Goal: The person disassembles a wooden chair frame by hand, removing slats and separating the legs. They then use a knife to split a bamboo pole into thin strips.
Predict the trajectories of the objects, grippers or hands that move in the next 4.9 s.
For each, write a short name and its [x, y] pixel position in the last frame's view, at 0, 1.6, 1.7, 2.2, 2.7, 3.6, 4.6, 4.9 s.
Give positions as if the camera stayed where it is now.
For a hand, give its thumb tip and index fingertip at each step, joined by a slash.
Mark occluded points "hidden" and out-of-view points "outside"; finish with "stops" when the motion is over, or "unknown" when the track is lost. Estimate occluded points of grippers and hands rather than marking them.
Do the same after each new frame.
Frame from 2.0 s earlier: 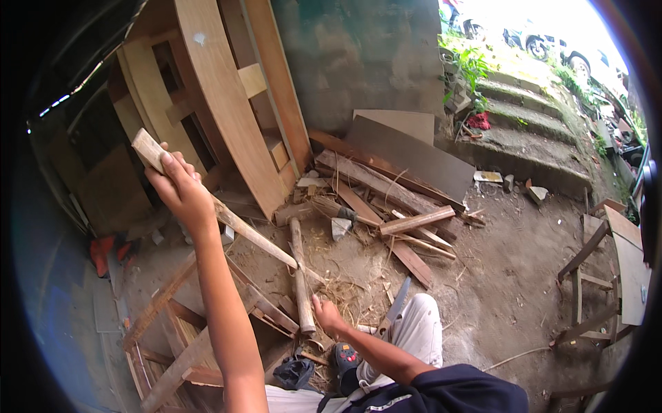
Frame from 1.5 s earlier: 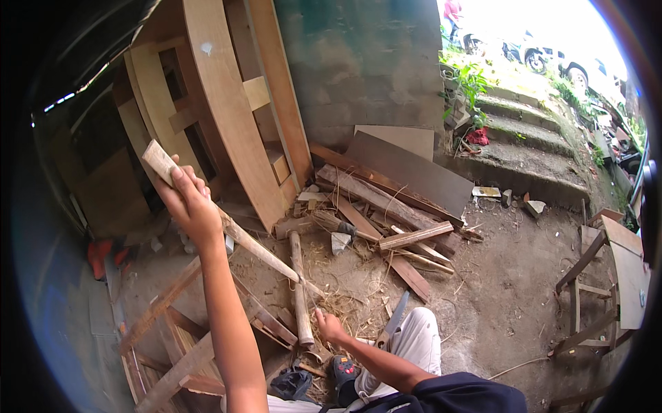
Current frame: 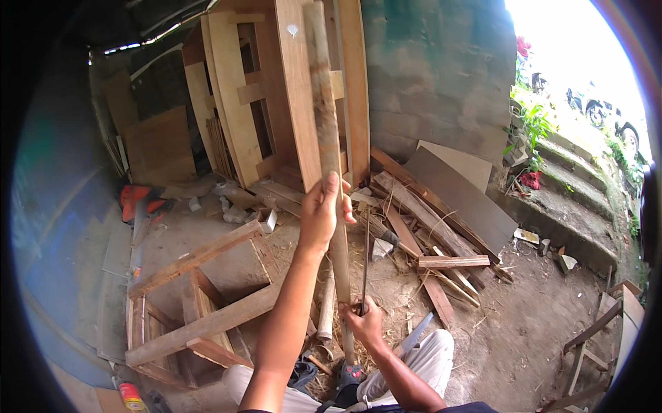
long split bamboo strip: [335, 212] [353, 306] [357, 301] [360, 297] [364, 296] [358, 289] [355, 306] [360, 294]
machete with wooden handle: [365, 271] [358, 310] [350, 310] [355, 314] [344, 330] [346, 321] [361, 312] [357, 312]
left hand: [331, 174]/[346, 186] [351, 360]/[344, 360] [350, 357]/[342, 358] [353, 356]/[347, 356] [354, 359]/[346, 358] [348, 352]/[342, 353] [349, 356]/[344, 358] [351, 357]/[344, 357]
right hand: [343, 306]/[352, 305] [374, 325]/[381, 325] [373, 329]/[381, 326] [378, 329]/[387, 326] [374, 331]/[384, 329] [374, 331]/[384, 327] [381, 319]/[389, 318] [382, 319]/[389, 315]

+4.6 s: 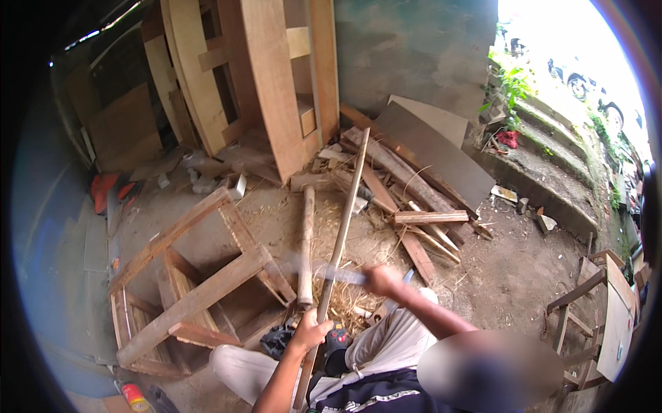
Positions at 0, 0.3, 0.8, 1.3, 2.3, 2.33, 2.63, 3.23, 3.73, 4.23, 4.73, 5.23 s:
long split bamboo strip: [333, 268] [337, 256] [341, 261] [336, 265] [343, 268] [343, 265] [339, 260] [334, 260] [335, 224] [332, 253] [333, 313] [329, 308]
machete with wooden handle: [339, 275] [335, 275] [333, 280] [343, 261] [360, 251] [357, 259] [362, 239] [396, 235] [381, 272] [343, 302] [337, 314] [321, 311]
left hand: [333, 323]/[327, 325] [334, 323]/[328, 324] [335, 328]/[328, 327] [332, 327]/[326, 327] [331, 338]/[325, 337] [333, 337]/[326, 335] [330, 331]/[324, 332] [337, 316]/[330, 319] [335, 254]/[339, 265] [325, 269]/[334, 273] [329, 313]/[336, 318] [321, 318]/[328, 331]
right hand: [361, 281]/[370, 279] [363, 280]/[369, 276] [359, 291]/[368, 289] [357, 288]/[367, 286] [371, 274]/[375, 277] [368, 278]/[372, 279] [374, 270]/[380, 270] [384, 264]/[383, 270] [357, 301]/[355, 301] [333, 336]/[335, 329] [332, 342]/[334, 350] [343, 332]/[353, 327]

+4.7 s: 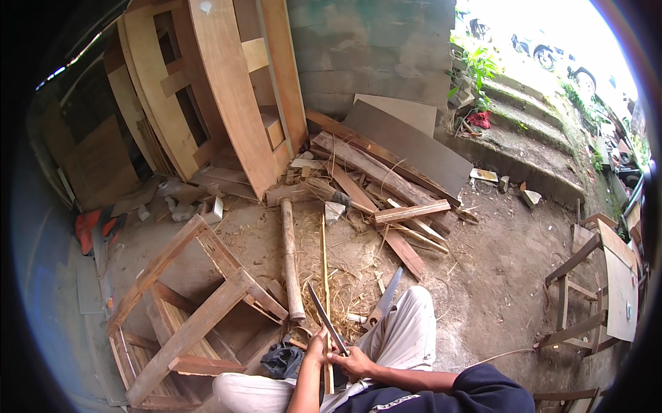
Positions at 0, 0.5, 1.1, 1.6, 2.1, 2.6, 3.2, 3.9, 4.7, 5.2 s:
long split bamboo strip: [327, 325] [322, 321] [321, 298] [328, 291] [327, 281] [323, 271] [321, 270] [293, 245] [263, 218] [249, 230]
machete with wooden handle: [330, 326] [313, 325] [313, 316] [312, 327] [322, 276] [323, 307] [373, 238] [338, 310] [343, 318] [330, 319]
left hand: [323, 325]/[331, 328] [316, 332]/[325, 343] [313, 332]/[322, 343] [316, 334]/[324, 347] [314, 336]/[321, 350] [309, 340]/[317, 353] [305, 342]/[311, 354] [305, 303]/[311, 308] [306, 301]/[309, 304] [280, 271]/[290, 273]
right hand: [330, 355]/[334, 362] [340, 342]/[348, 336] [339, 325]/[345, 319] [347, 326]/[350, 319] [347, 300]/[352, 299] [354, 305]/[360, 298] [372, 258]/[378, 266] [330, 345]/[330, 337] [334, 350]/[339, 345] [341, 343]/[344, 337]

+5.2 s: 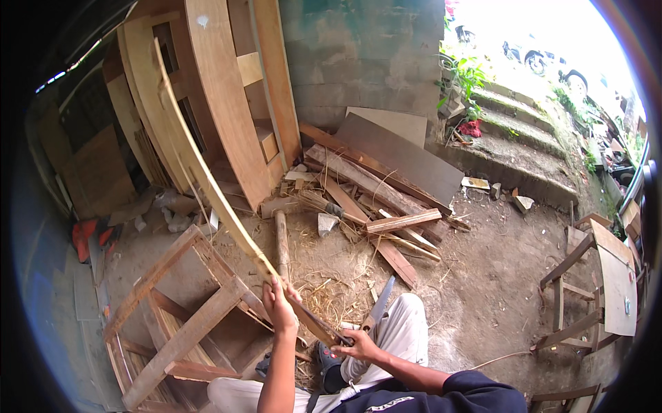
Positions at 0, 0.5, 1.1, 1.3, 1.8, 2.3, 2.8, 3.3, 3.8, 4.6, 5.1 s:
long split bamboo strip: [243, 240] [243, 238] [273, 231] [272, 238] [303, 230] [234, 240] [226, 267] [228, 274] [252, 267] [257, 257] [245, 259]
machete with wooden handle: [322, 325] [344, 264] [278, 203] [291, 243] [352, 257] [347, 269] [266, 283] [315, 300] [322, 311] [304, 299] [335, 327]
left hand: [272, 278]/[282, 280] [270, 283]/[277, 288] [271, 280]/[284, 272] [229, 238]/[253, 226] [297, 246]/[295, 238] [202, 215]/[225, 224] [212, 265]/[231, 268] [203, 266]/[221, 269] [206, 252]/[223, 259] [209, 215]/[220, 228] [201, 224]/[212, 232]
right hand: [333, 348]/[336, 343] [334, 301]/[336, 297] [280, 254]/[283, 246] [292, 284]/[293, 275] [333, 297]/[333, 290] [340, 297]/[338, 299] [296, 310]/[296, 320] [315, 306]/[318, 327] [328, 319]/[331, 333] [318, 317]/[318, 333] [340, 332]/[334, 344]

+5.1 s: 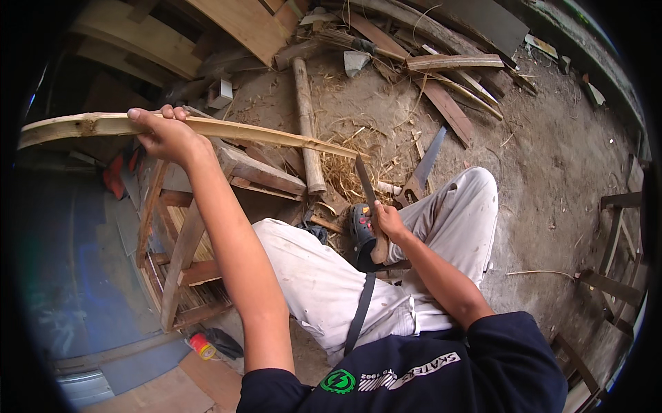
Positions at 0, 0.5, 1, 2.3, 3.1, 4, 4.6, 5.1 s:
long split bamboo strip: [207, 127] [201, 165] stops
left hand: [130, 113]/[154, 112] [125, 169]/[139, 160] [125, 176]/[132, 171] [125, 168]/[135, 164] stops

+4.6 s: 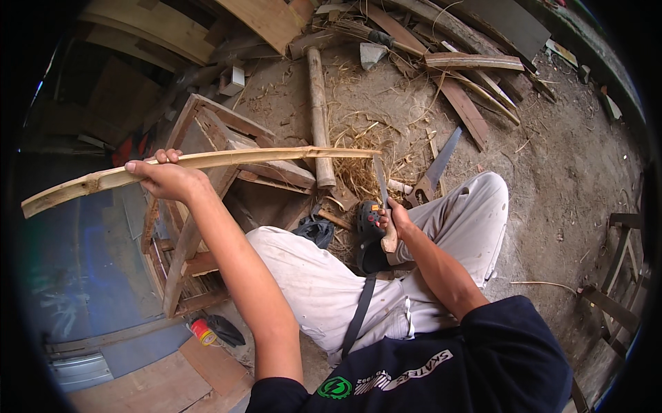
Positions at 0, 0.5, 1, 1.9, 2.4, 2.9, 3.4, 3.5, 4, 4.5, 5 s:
long split bamboo strip: [205, 159] [205, 159] [198, 161] [266, 54] [326, 37] [359, 3] [314, 80] [309, 79] [319, 115] [405, 150] [389, 159]
machete with wooden handle: [383, 189] [383, 188] [357, 184] [352, 165] [368, 156] [395, 124] [449, 125] [457, 111] [426, 102] [405, 97] [409, 71]
left hand: [128, 164]/[139, 156] [127, 165]/[138, 155] [127, 170]/[147, 157] [335, 148]/[328, 140] [355, 154]/[364, 161] [368, 129]/[376, 146] [330, 101]/[336, 118] [335, 105]/[336, 124] [329, 120]/[332, 143] [421, 190]/[411, 190] [396, 210]/[387, 212]
right hand: [390, 196]/[380, 206] [390, 193]/[382, 202] [363, 189]/[359, 202] [364, 172]/[365, 189] [386, 163]/[393, 178] [413, 138]/[417, 153] [454, 183]/[438, 167] [450, 173]/[447, 144] [465, 127]/[469, 119] [444, 112]/[452, 109] [446, 89]/[455, 90]

